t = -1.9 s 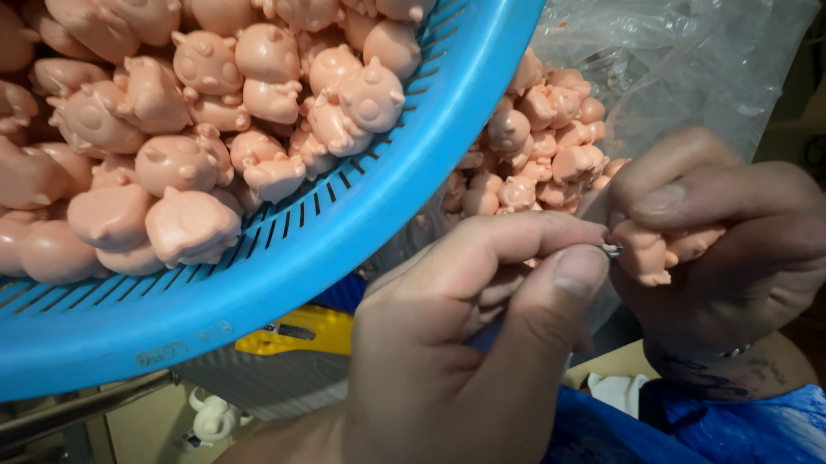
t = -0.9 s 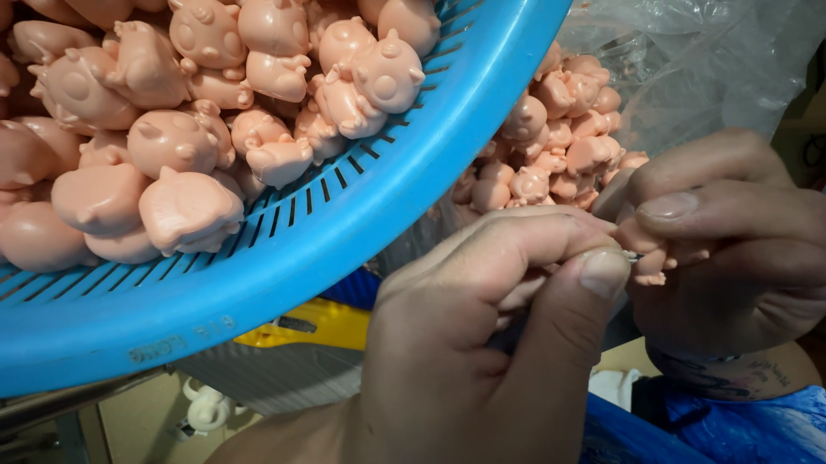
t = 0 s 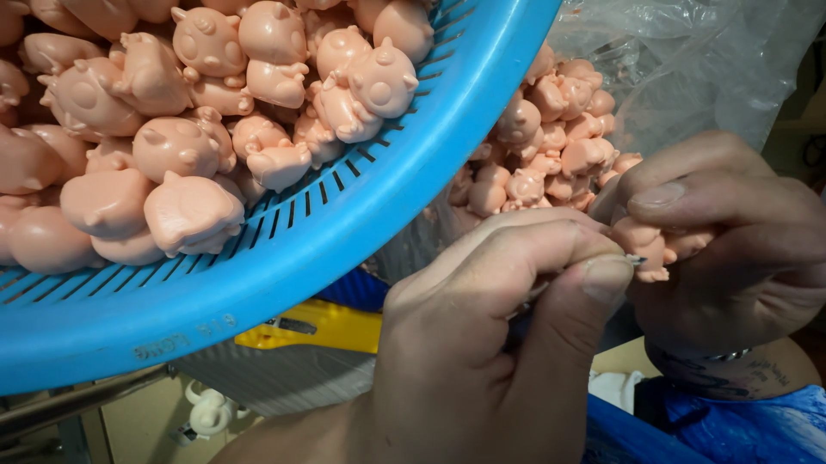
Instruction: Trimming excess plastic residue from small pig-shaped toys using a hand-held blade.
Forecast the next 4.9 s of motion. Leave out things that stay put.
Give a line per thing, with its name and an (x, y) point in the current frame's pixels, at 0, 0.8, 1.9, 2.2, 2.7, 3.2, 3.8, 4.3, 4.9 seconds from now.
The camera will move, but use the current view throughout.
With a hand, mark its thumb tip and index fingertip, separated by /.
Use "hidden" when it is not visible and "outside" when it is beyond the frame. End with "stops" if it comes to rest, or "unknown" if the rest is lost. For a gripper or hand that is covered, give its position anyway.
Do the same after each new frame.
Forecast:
small metal trimming blade: (634, 259) (633, 261) (643, 267) (650, 274) (665, 282) (696, 314) hidden hidden hidden
pink plastic pig toy: (656, 246) (653, 246) (656, 245) (658, 249) (664, 246) (693, 242) hidden hidden hidden
left hand: (609, 275)/(614, 258) (619, 272)/(617, 256) (629, 281)/(630, 263) (633, 285)/(641, 267) (641, 309)/(662, 295) (631, 314)/(647, 307) (646, 302)/(651, 286) outside outside
right hand: (661, 256)/(679, 267) (666, 264)/(695, 248) (632, 267)/(697, 260) (641, 268)/(701, 255) (665, 268)/(702, 267) (649, 245)/(688, 192) outside (173, 172)/outside (1, 175)/outside

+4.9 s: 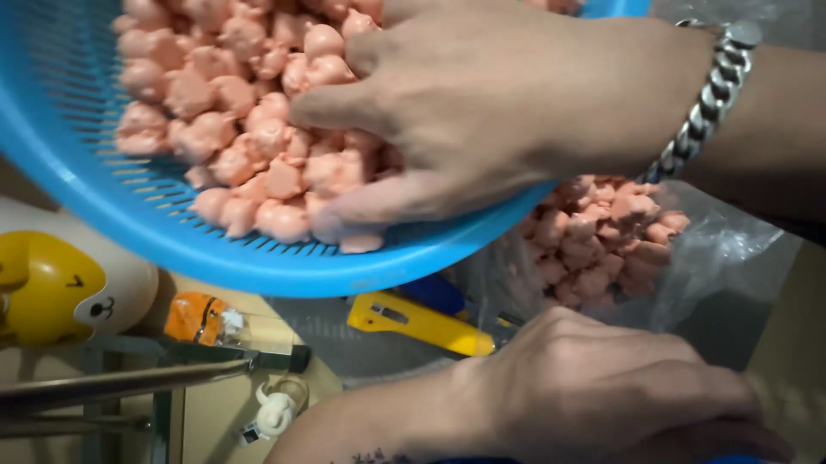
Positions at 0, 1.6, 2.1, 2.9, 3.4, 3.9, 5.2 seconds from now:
small metal trimming blade: hidden hidden (622, 258) (584, 320) (534, 293) (571, 284) (640, 265)
handful of pink plastic pig toys: hidden hidden (667, 235) (677, 262) (646, 274) (676, 249) (675, 250)
left hand: (733, 423)/(745, 403) (718, 359)/(716, 341) (613, 273)/(606, 252) (658, 313)/(640, 254) (601, 273)/(597, 247) (652, 311)/(583, 224) (619, 281)/(627, 271)

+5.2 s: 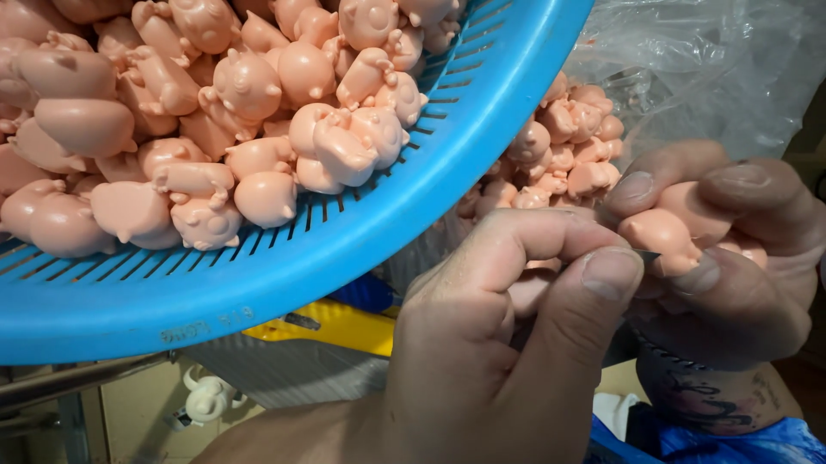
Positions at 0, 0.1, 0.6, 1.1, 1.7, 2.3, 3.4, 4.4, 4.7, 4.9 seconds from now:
small metal trimming blade: (645, 256) (650, 258) (648, 262) (652, 273) (652, 274) hidden (629, 255) (633, 270) (619, 279) (610, 285)
handful of pink plastic pig toys: (680, 229) (680, 230) (682, 234) (678, 240) (668, 241) (666, 235) (650, 235) (646, 245) (646, 246) (644, 239)
left hand: (612, 280)/(622, 262) (616, 278)/(624, 266) (616, 278)/(620, 269) (629, 290)/(628, 286) (626, 288)/(624, 287) (627, 289)/(627, 281) (600, 272)/(604, 263) (607, 283)/(605, 286) (615, 297)/(616, 303) (619, 301)/(622, 297)
right hand: (683, 274)/(722, 180) (683, 272)/(726, 181) (679, 281)/(734, 192) (681, 281)/(722, 194) (674, 275)/(690, 194) (677, 265)/(678, 193) (669, 275)/(645, 184) (678, 267)/(617, 200) (681, 275)/(609, 217) (686, 256)/(608, 208)

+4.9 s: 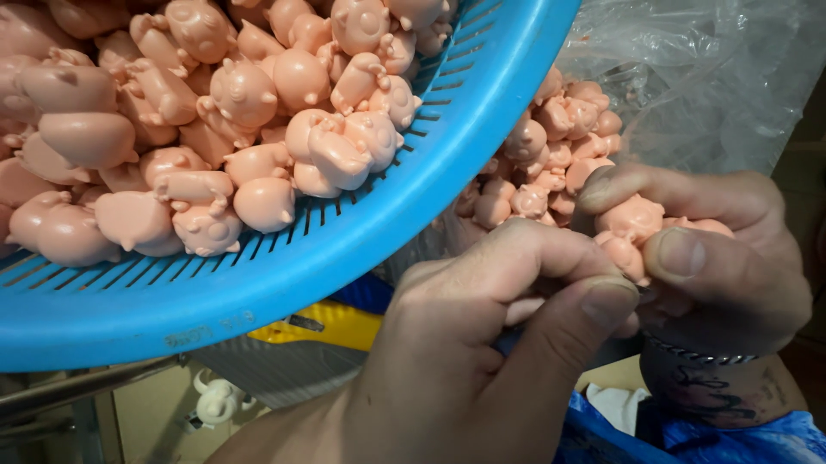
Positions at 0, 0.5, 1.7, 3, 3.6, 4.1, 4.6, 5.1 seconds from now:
small metal trimming blade: (597, 280) (576, 294) (627, 247) (636, 259) (629, 248) (633, 257) (664, 287) (645, 250)
handful of pink plastic pig toys: (636, 233) (648, 237) (662, 231) (659, 227) (662, 228) (659, 229) (661, 229) (669, 233)
left hand: (606, 296)/(610, 292) (607, 290)/(613, 272) (593, 262)/(595, 237) (598, 269)/(590, 245) (602, 266)/(593, 230) (609, 271)/(596, 250) (632, 292)/(624, 286) (630, 274)/(615, 251)
right hand: (679, 250)/(600, 202) (691, 268)/(611, 203) (696, 265)/(651, 170) (698, 262)/(635, 177) (695, 267)/(645, 174) (693, 272)/(651, 172) (703, 258)/(641, 176) (715, 254)/(658, 176)

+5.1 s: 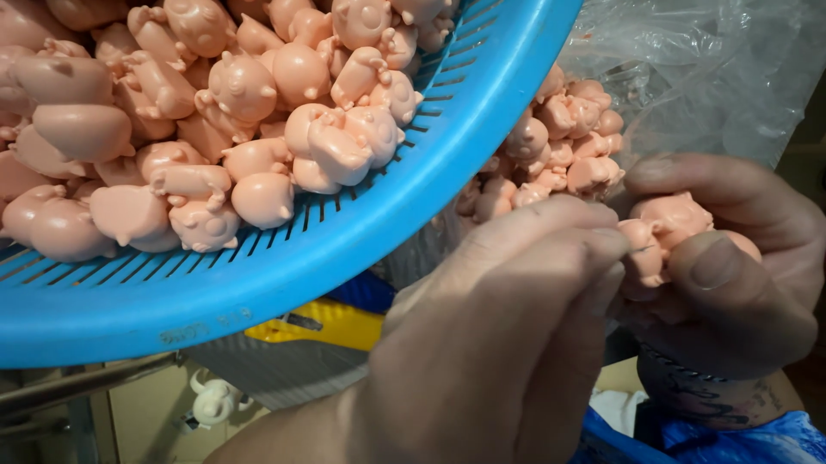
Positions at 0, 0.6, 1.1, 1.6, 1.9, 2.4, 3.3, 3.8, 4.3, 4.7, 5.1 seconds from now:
small metal trimming blade: (635, 251) (647, 261) (647, 258) (644, 259) hidden hidden (639, 251) (620, 238) (650, 257) stops
handful of pink plastic pig toys: (662, 236) (669, 239) (669, 238) (668, 241) (675, 239) (675, 237) (659, 251) (644, 244) (657, 238) stops
left hand: (621, 276)/(606, 252) (634, 290)/(634, 255) (631, 283)/(625, 251) (624, 287)/(627, 253) (643, 293)/(642, 268) (634, 303)/(651, 273) (602, 284)/(602, 256) (589, 274)/(594, 250) (626, 278)/(629, 249) (634, 282)/(633, 250) (636, 286)/(634, 253)
right hand: (707, 257)/(651, 180) (713, 253)/(658, 196) (718, 251)/(652, 198) (715, 258)/(653, 204) (725, 256)/(659, 202) (730, 235)/(644, 203) (710, 218)/(652, 141) (697, 248)/(615, 183) (668, 273)/(594, 210) (671, 264)/(594, 222) (670, 264)/(596, 219)

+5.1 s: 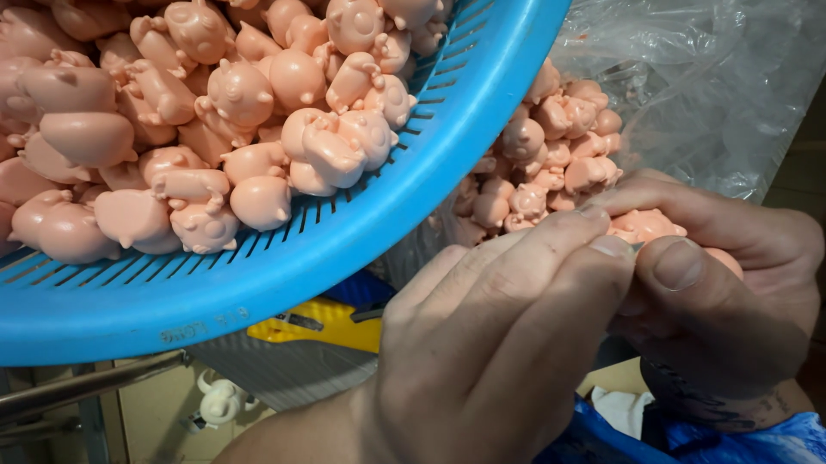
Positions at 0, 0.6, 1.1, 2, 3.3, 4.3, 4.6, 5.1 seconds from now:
small metal trimming blade: (636, 246) (636, 243) (624, 241) hidden (533, 249) (576, 273) (632, 267) (648, 277)
handful of pink plastic pig toys: (649, 232) (651, 227) (647, 228) (652, 234) (672, 250) (683, 231) (692, 225) (683, 228)
left hand: (624, 278)/(621, 245) (621, 273)/(617, 241) (599, 268)/(602, 244) (634, 300)/(648, 274) (609, 279)/(605, 220) (559, 312)/(559, 216) (606, 295)/(590, 242) (648, 301)/(636, 260)
right hand: (666, 259)/(594, 215) (682, 236)/(601, 208) (678, 230)/(595, 212) (712, 215)/(604, 195) (699, 294)/(661, 168) (688, 279)/(732, 175) (670, 266)/(688, 167) (693, 286)/(683, 200)

